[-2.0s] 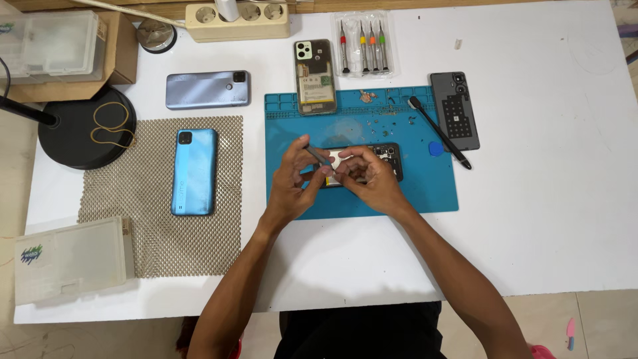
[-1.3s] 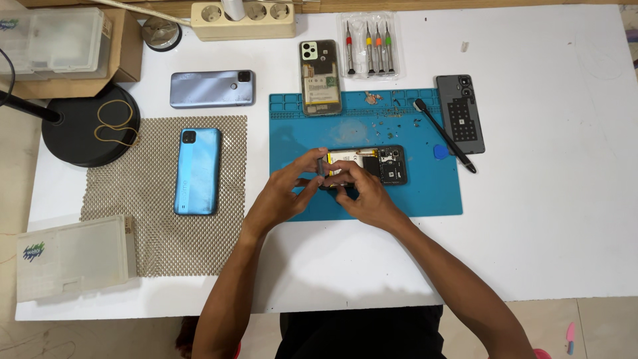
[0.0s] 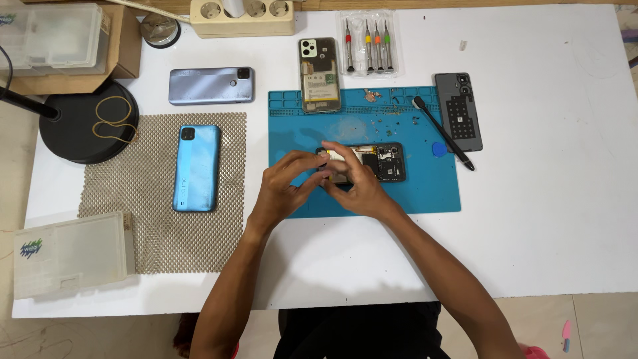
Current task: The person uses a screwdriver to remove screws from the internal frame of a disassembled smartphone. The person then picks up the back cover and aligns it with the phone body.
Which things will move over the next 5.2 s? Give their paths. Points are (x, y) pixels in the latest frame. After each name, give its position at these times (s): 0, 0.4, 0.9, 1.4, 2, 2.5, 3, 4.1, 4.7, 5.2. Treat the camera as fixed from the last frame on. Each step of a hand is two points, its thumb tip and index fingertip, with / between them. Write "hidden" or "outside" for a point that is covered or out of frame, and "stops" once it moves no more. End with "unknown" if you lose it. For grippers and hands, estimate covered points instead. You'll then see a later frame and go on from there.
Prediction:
silver precision screwdriver: (324, 166) (323, 165) (328, 170) (324, 166) (319, 165) (321, 166) (320, 167) (320, 166) (333, 156) (332, 157)
opened black smartphone with exposed battery: (361, 164) (361, 164) (361, 164) (361, 164) (361, 164) (361, 164) (361, 164) (360, 167) (335, 169) (335, 169)
left hand: (326, 179)/(325, 159) (324, 177)/(323, 154) (327, 179)/(327, 160) (324, 179)/(324, 157) (320, 178)/(319, 156) (322, 180)/(321, 155) (325, 182)/(323, 154) (324, 179)/(322, 149) (342, 168)/(316, 136) (344, 168)/(316, 138)
right hand: (321, 188)/(325, 144) (323, 185)/(322, 146) (320, 185)/(319, 153) (318, 183)/(321, 150) (402, 130)/(404, 126) (400, 126)/(403, 128) (409, 124)/(415, 122) (401, 160)/(402, 141) (367, 178)/(373, 151) (363, 180)/(367, 154)

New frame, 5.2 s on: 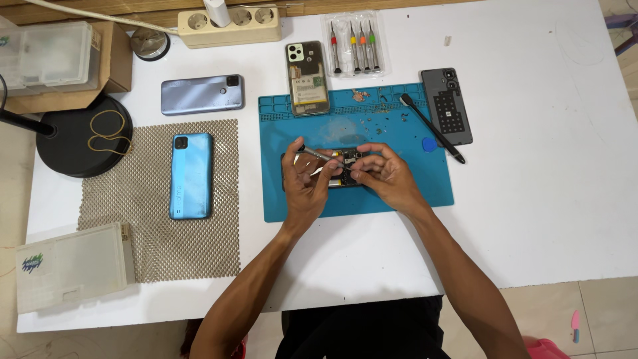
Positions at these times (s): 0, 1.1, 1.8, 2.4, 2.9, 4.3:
silver precision screwdriver: (321, 156) (339, 163) (341, 164) (345, 165) (345, 168) (350, 168)
left hand: (333, 166)/(304, 137) (345, 178)/(337, 145) (346, 181)/(343, 149) (348, 181)/(349, 150) (345, 180)/(350, 156) (351, 182)/(349, 158)
right hand: (354, 176)/(357, 150) (359, 186)/(353, 155) (361, 190)/(351, 156) (359, 180)/(351, 148) (362, 172)/(359, 148) (343, 182)/(345, 146)

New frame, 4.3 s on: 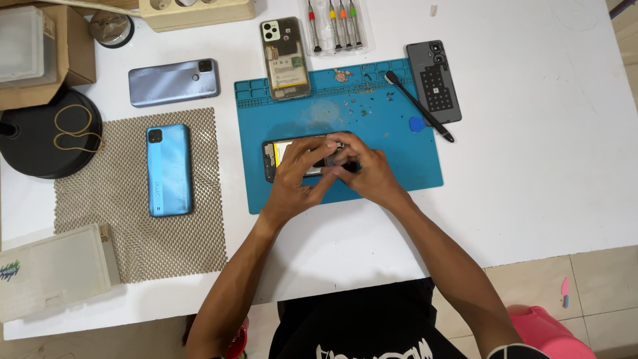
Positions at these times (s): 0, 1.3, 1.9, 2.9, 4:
silver precision screwdriver: (334, 158) (328, 156) (323, 154) (319, 116) (325, 115)
left hand: (335, 173)/(331, 148) (331, 171)/(330, 142) (327, 169)/(320, 135) (332, 131)/(299, 93) (337, 132)/(312, 91)
right hand: (328, 171)/(328, 134) (356, 110)/(365, 110) (360, 129)/(366, 122) (354, 145)/(361, 122) (351, 142)/(359, 121)

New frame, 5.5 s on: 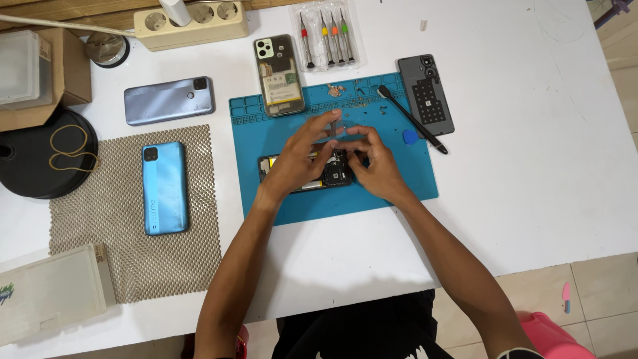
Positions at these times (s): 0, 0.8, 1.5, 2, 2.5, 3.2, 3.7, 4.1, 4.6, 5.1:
silver precision screwdriver: (333, 131) (336, 131) (336, 131) (338, 133) (329, 127) (337, 130) (338, 127) (338, 126) (320, 117) (307, 114)
left hand: (336, 145)/(339, 111) (338, 146)/(342, 111) (342, 145)/(342, 111) (345, 147)/(345, 117) (328, 134)/(329, 106) (343, 138)/(344, 112) (341, 136)/(343, 110) (338, 134)/(342, 107) (329, 130)/(311, 88) (319, 123)/(290, 86)
right hand: (349, 156)/(349, 132) (348, 158)/(349, 132) (345, 157)/(347, 133) (340, 146)/(337, 120) (336, 143)/(331, 126) (336, 148)/(331, 134) (337, 147)/(333, 137) (336, 147)/(332, 133) (346, 147)/(340, 141) (336, 152)/(337, 146)

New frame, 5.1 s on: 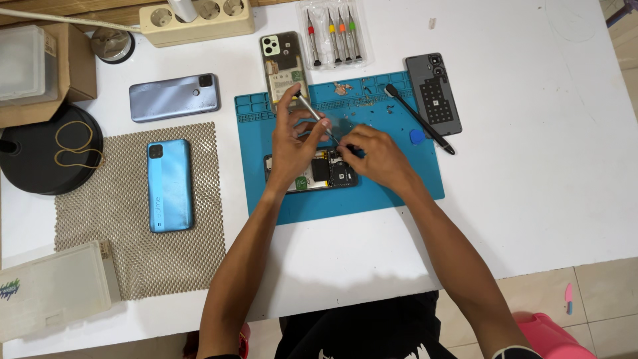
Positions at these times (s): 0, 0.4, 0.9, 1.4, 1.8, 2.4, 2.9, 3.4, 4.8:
left hand: (325, 123)/(297, 85) (319, 119)/(286, 83) (318, 118)/(285, 83) (318, 119)/(285, 83) (319, 119)/(286, 83) (334, 131)/(310, 89) (333, 129)/(308, 88) (329, 126)/(300, 86) (331, 124)/(295, 86)

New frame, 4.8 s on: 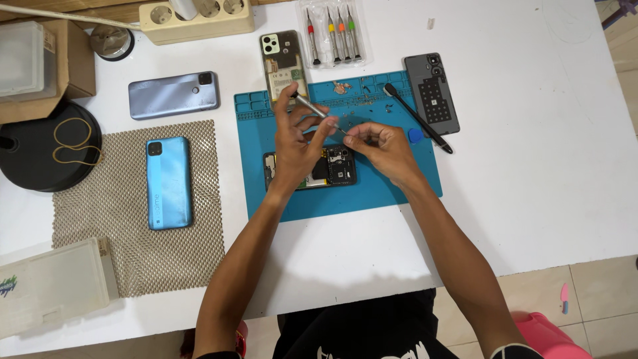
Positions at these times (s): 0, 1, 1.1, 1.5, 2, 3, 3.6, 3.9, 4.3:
silver precision screwdriver: (317, 111) (341, 135) (342, 135) (352, 139) (351, 143) (349, 141) (340, 133) stops
left hand: (329, 122)/(294, 83) (348, 153)/(347, 116) (349, 153)/(347, 117) (351, 157)/(354, 129) (352, 149)/(362, 129) (347, 155)/(354, 122) (345, 149)/(346, 115) stops
right hand: (346, 140)/(346, 138) (357, 159)/(347, 155) (357, 159)/(348, 156) (353, 156)/(352, 136) (346, 159)/(346, 114) (346, 194)/(348, 124) (366, 143)/(368, 115) (368, 132)/(371, 125) (365, 130)/(368, 128)

